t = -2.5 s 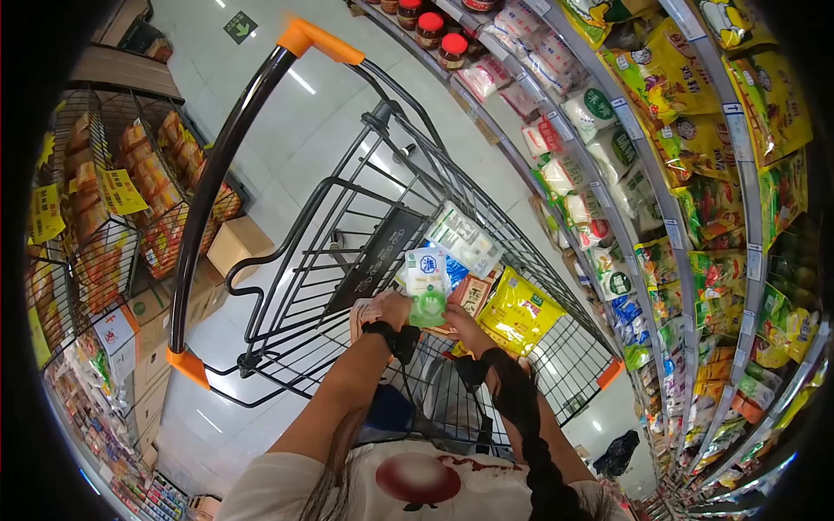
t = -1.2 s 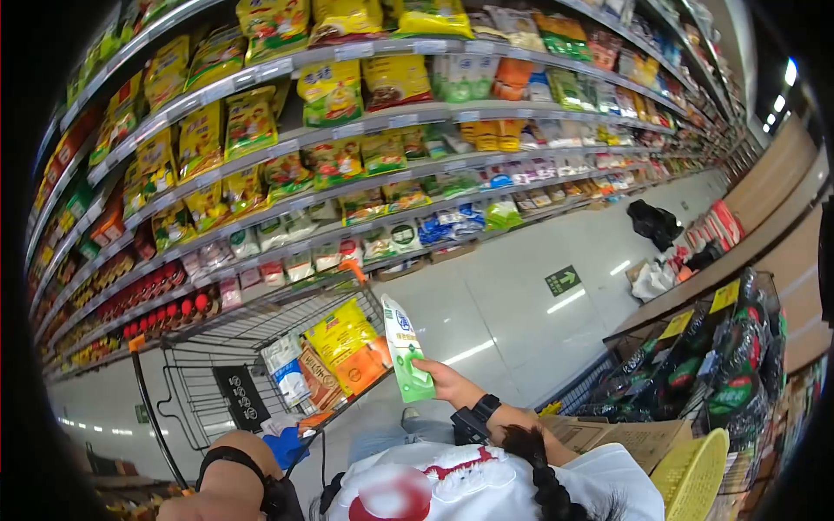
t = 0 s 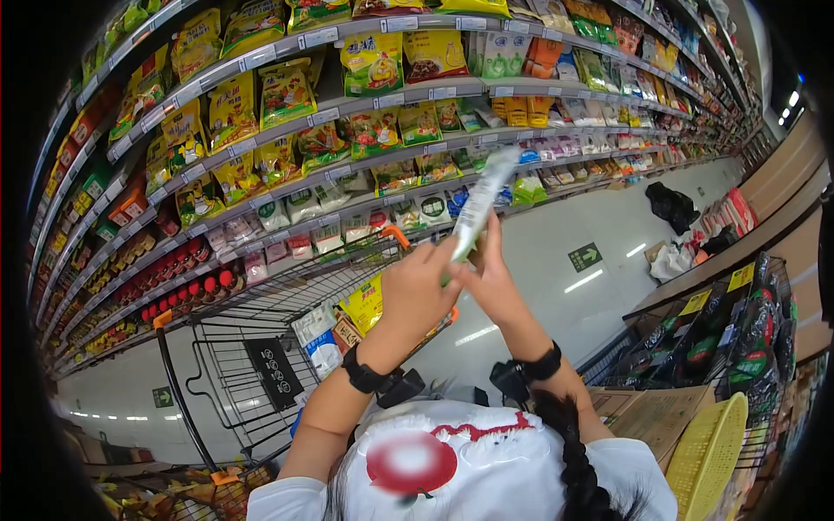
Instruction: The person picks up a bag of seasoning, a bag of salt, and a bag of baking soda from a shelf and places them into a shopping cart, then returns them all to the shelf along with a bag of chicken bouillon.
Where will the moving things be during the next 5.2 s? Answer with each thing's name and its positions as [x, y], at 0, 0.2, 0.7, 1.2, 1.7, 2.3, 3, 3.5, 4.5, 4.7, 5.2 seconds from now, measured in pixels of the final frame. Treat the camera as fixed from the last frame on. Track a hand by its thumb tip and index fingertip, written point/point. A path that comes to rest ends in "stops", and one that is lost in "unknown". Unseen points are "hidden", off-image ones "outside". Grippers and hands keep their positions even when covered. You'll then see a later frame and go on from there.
white and green salt bag: [480, 211] [461, 232] [414, 269] [367, 273] [372, 260] [397, 270] [511, 205] [639, 152] [640, 95] [636, 89] [642, 82]
left hand: [462, 274]/[453, 244] [452, 295]/[452, 268] [397, 259]/[409, 254] [350, 253]/[359, 241] [402, 310]/[391, 277] [432, 315]/[409, 272] [536, 237]/[518, 209] [645, 171]/[634, 154] [647, 107]/[641, 98] [643, 102]/[637, 93] [649, 92]/[640, 89]
right hand: [461, 257]/[486, 210] [475, 249]/[443, 228] [459, 298]/[418, 279] [416, 334]/[401, 300] [414, 337]/[404, 297] [476, 281]/[473, 251] [561, 215]/[552, 205] [660, 167]/[655, 162] [656, 107]/[655, 105] [654, 101]/[653, 99] [649, 101]/[651, 96]

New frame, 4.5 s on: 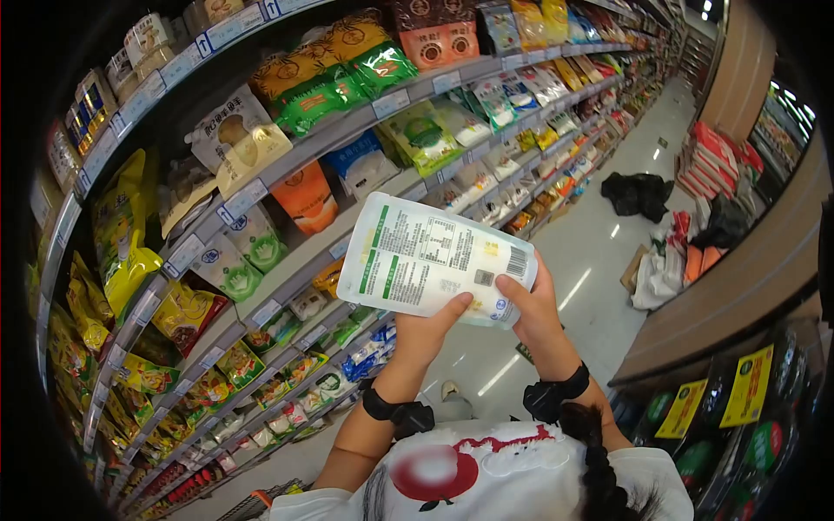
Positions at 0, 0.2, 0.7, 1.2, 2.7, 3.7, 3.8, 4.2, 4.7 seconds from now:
white and green salt bag: [438, 262] [441, 217] [465, 170] [507, 190] [668, 141] [651, 111] [646, 109] [624, 105] [433, 206]
left hand: [466, 296]/[448, 264] [467, 254]/[450, 228] [477, 211]/[467, 191] [514, 205]/[508, 198] [731, 202]/[736, 228] [745, 194]/[744, 218] unknown
right hand: [498, 278]/[505, 246] [500, 232]/[507, 206] [496, 223]/[491, 216] [532, 195]/[516, 199] [672, 172]/[679, 139] [652, 142]/[651, 112] unknown

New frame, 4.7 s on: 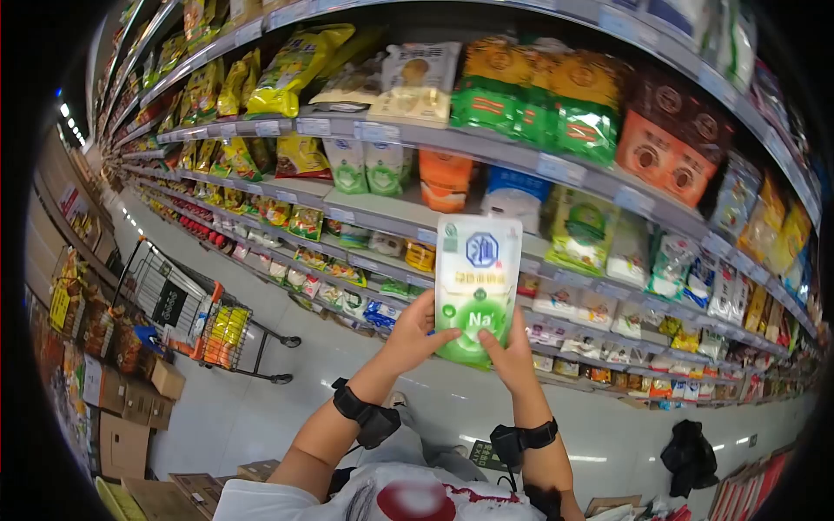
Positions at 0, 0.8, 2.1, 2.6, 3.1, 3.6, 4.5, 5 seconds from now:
white and green salt bag: [476, 289] [375, 174] [383, 167] stops
left hand: [458, 333]/[453, 291] [362, 199]/[350, 176] [371, 216]/[354, 186] [339, 403]/[336, 399] [281, 468]/[286, 469] [241, 427]/[249, 430] [188, 329]/[189, 333] [207, 340]/[208, 341]
right hand: [486, 328]/[512, 294] [376, 191]/[382, 182] [391, 207]/[405, 179] [352, 308]/[348, 298] [347, 415]/[354, 418] [279, 418]/[286, 419] [203, 313]/[205, 316] [215, 338]/[223, 335]

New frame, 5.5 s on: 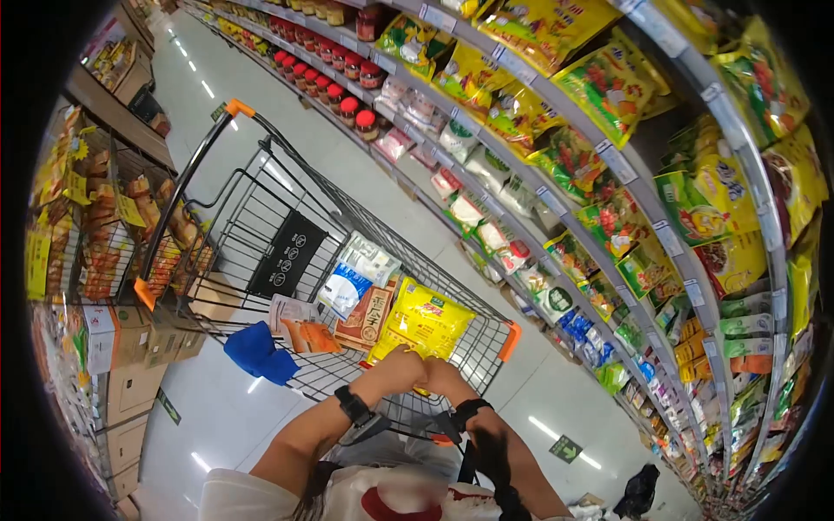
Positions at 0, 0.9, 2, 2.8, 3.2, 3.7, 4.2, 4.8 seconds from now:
orange salt bag: [420, 387] outside [419, 439] [272, 458] outside outside outside outside
blue cloth: [259, 353] [259, 353] [257, 352] [219, 368] [327, 492] outside outside outside
left hand: [410, 382]/[416, 379] outside [296, 394]/[250, 398] [246, 486]/[254, 468] outside outside outside outside
right hand: [419, 380]/[418, 363] outside [432, 471]/[432, 463] [327, 477]/[318, 465] outside outside outside outside

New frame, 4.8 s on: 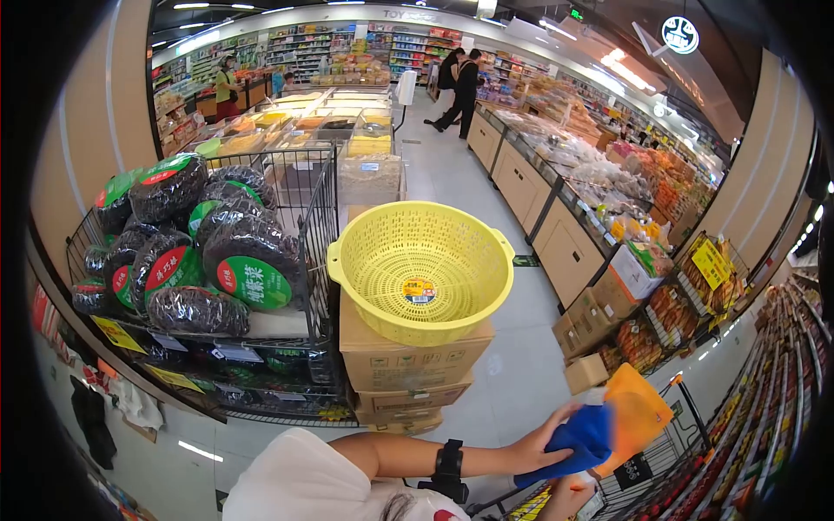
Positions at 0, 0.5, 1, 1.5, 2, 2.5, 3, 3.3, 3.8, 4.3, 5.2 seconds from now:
orange salt bag: [623, 419] [617, 417] [638, 436] [641, 454] [625, 441] [620, 424] [599, 488] outside outside outside outside
blue cloth: [573, 443] [565, 440] [584, 442] [582, 443] [574, 427] [588, 437] [592, 464] [570, 507] [596, 494] [570, 486] [579, 485]
left hand: [569, 448]/[582, 417] [567, 444]/[567, 428] [579, 448]/[581, 432] [581, 445]/[584, 438] [576, 408]/[593, 423] [577, 443]/[585, 445] [585, 462]/[589, 449] [576, 507]/[576, 503] [613, 499]/[616, 489] [574, 502]/[585, 473] [592, 490]/[611, 473]
right hand: [571, 474]/[568, 475] [573, 467]/[580, 462] [588, 469]/[603, 463] [589, 475]/[609, 470] [603, 478]/[619, 458] [576, 457]/[599, 442] [586, 494]/[599, 483] outside outside outside outside

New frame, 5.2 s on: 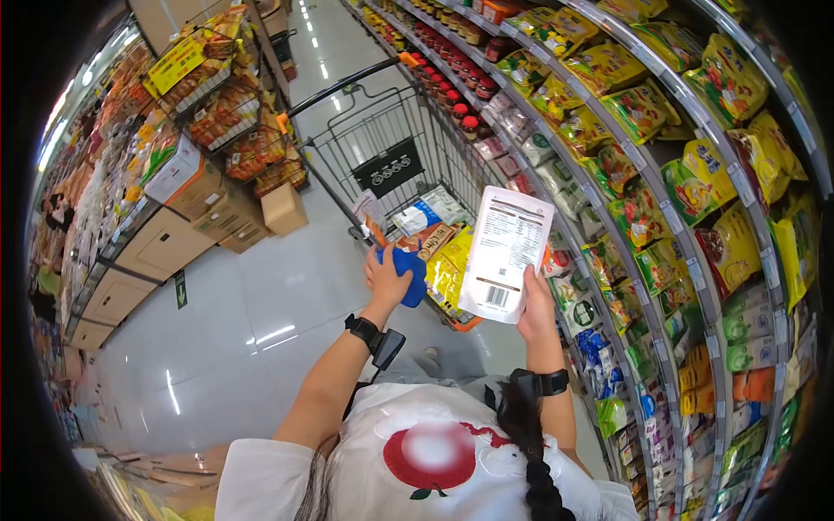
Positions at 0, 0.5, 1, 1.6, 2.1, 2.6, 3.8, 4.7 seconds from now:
orange salt bag: [506, 255] [587, 278] [680, 369] [736, 417] [739, 440] [732, 450] [748, 398] [749, 397]
left hand: [411, 274]/[389, 247] [550, 334]/[561, 290] [657, 411]/[665, 389] [717, 451]/[725, 433] [722, 450]/[725, 435] [720, 460]/[725, 446] [741, 397]/[753, 380] [737, 402]/[749, 391]
right hand: [531, 266]/[520, 254] [614, 300]/[599, 279] [696, 391]/[689, 371] [717, 457]/[725, 437] [719, 468]/[731, 464] [700, 479]/[722, 474] [744, 403]/[746, 405] [737, 411]/[745, 410]

